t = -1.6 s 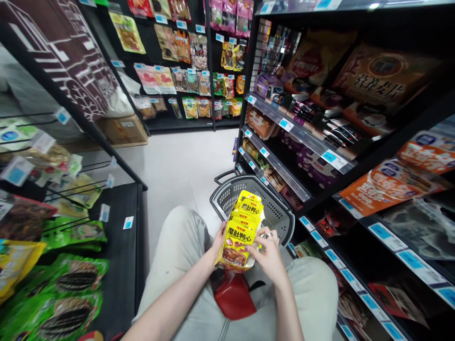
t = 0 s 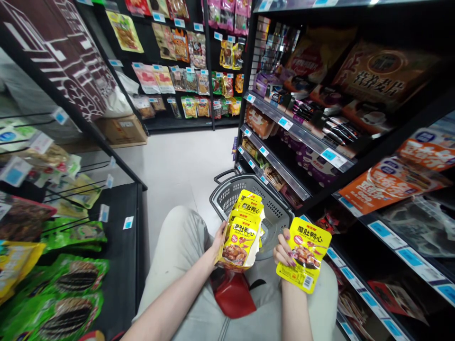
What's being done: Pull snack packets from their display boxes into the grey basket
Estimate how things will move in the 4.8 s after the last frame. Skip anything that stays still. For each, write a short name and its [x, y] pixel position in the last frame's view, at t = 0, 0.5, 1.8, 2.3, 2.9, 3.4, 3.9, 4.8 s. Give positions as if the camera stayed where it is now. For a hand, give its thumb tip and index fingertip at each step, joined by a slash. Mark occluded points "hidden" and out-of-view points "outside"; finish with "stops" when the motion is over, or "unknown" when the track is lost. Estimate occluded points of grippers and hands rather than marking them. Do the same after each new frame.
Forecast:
yellow snack packet: [304, 255] [281, 240] [305, 249] hidden hidden hidden hidden hidden
yellow snack packet: [239, 242] [239, 242] [239, 242] [240, 243] [239, 242] [240, 244] [278, 239] [300, 262]
right hand: [312, 242]/[289, 241] [287, 230]/[289, 235] [304, 234]/[296, 235] unknown

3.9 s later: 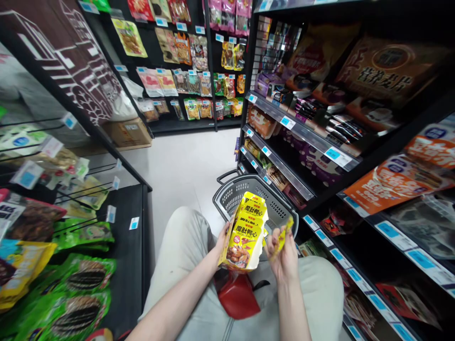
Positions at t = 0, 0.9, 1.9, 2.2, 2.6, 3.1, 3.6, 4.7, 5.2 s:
yellow snack packet: [281, 240] [304, 263] [293, 235] [291, 240] [278, 231] hidden hidden hidden hidden
yellow snack packet: [241, 243] [241, 244] [241, 245] [241, 245] [240, 245] [242, 247] [245, 248] [300, 258] [303, 261]
right hand: [286, 233]/[281, 235] [296, 236]/[289, 246] [299, 233]/[294, 239] [309, 233]/[306, 239] [287, 236]/[286, 233] [260, 233]/[263, 227] [254, 243]/[255, 246] [301, 239]/[293, 232] [304, 241]/[291, 238]

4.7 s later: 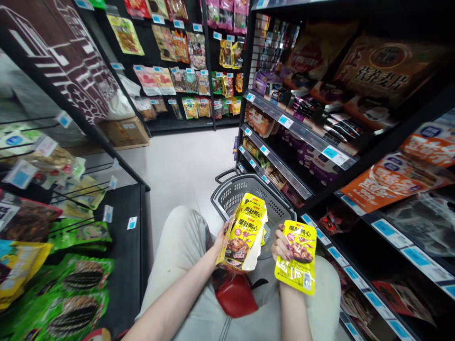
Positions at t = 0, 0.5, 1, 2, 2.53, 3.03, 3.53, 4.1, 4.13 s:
yellow snack packet: [297, 257] [300, 259] [301, 260] [287, 235] [286, 235] [285, 234] hidden hidden hidden
right hand: [298, 238]/[290, 231] [301, 240]/[288, 236] [302, 240]/[290, 238] [296, 232]/[300, 236] [294, 230]/[298, 236] [292, 230]/[295, 234] [273, 229]/[272, 229] [254, 236]/[259, 224] [254, 236]/[259, 224]

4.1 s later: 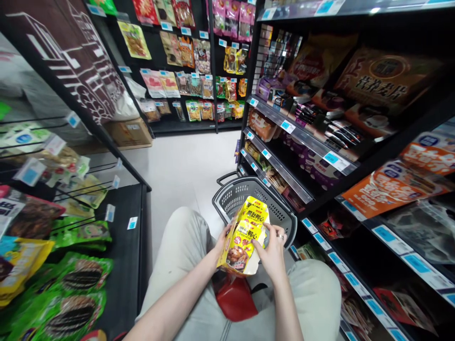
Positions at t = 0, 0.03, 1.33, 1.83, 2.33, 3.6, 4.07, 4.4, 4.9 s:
yellow snack packet: [242, 243] [242, 243] [296, 260] [297, 258] [296, 261] [282, 236] [265, 240] hidden hidden
yellow snack packet: hidden hidden hidden hidden hidden hidden hidden [251, 229] [245, 249]
right hand: [256, 239]/[261, 227] [255, 239]/[260, 227] [302, 250]/[288, 240] [291, 239]/[292, 240] [299, 243]/[286, 239] [294, 233]/[295, 238] [272, 232]/[272, 230] [259, 234]/[268, 219] [259, 239]/[261, 229]

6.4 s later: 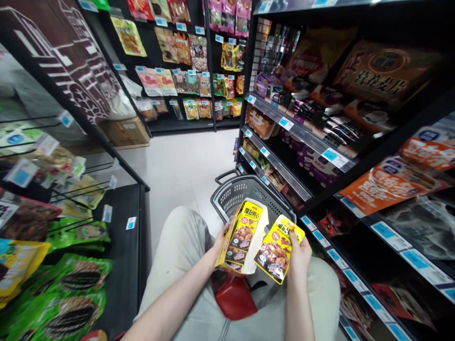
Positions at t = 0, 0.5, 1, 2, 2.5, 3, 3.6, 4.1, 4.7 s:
yellow snack display box: [242, 238] [242, 238] [242, 239] [243, 239] [243, 239] [243, 240] [243, 251] [244, 251] [243, 239]
yellow snack packet: [279, 249] [279, 248] [280, 247] [314, 273] [295, 249] [280, 236] hidden hidden hidden
yellow snack packet: hidden hidden hidden hidden hidden hidden [253, 235] [247, 247] [242, 252]
left hand: [231, 224]/[247, 227] [230, 224]/[247, 229] [231, 225]/[248, 230] [231, 225]/[247, 232] [231, 225]/[247, 231] [231, 225]/[248, 232] [235, 229]/[249, 237] [234, 229]/[248, 237] [232, 224]/[249, 229]
right hand: [288, 230]/[290, 229] [287, 230]/[290, 228] [287, 229]/[291, 230] [320, 247]/[295, 239] [301, 237]/[299, 237] [290, 232]/[289, 235] [262, 232]/[268, 222] [260, 237]/[261, 232] [259, 240]/[257, 241]

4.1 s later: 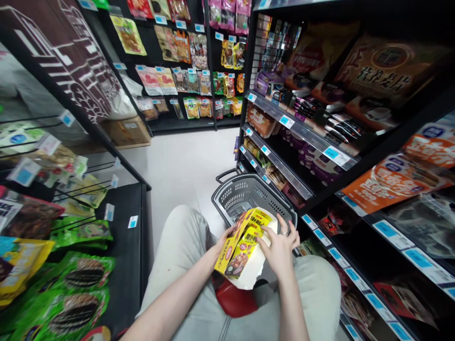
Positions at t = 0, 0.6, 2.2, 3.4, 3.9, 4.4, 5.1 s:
yellow snack display box: [245, 249] [244, 237] [244, 239] [244, 240] [244, 239] [244, 240] [243, 236]
yellow snack packet: [247, 245] [243, 250] [315, 273] hidden hidden hidden [303, 246]
right hand: [261, 236]/[261, 231] [259, 238]/[257, 239] [312, 236]/[298, 229] unknown

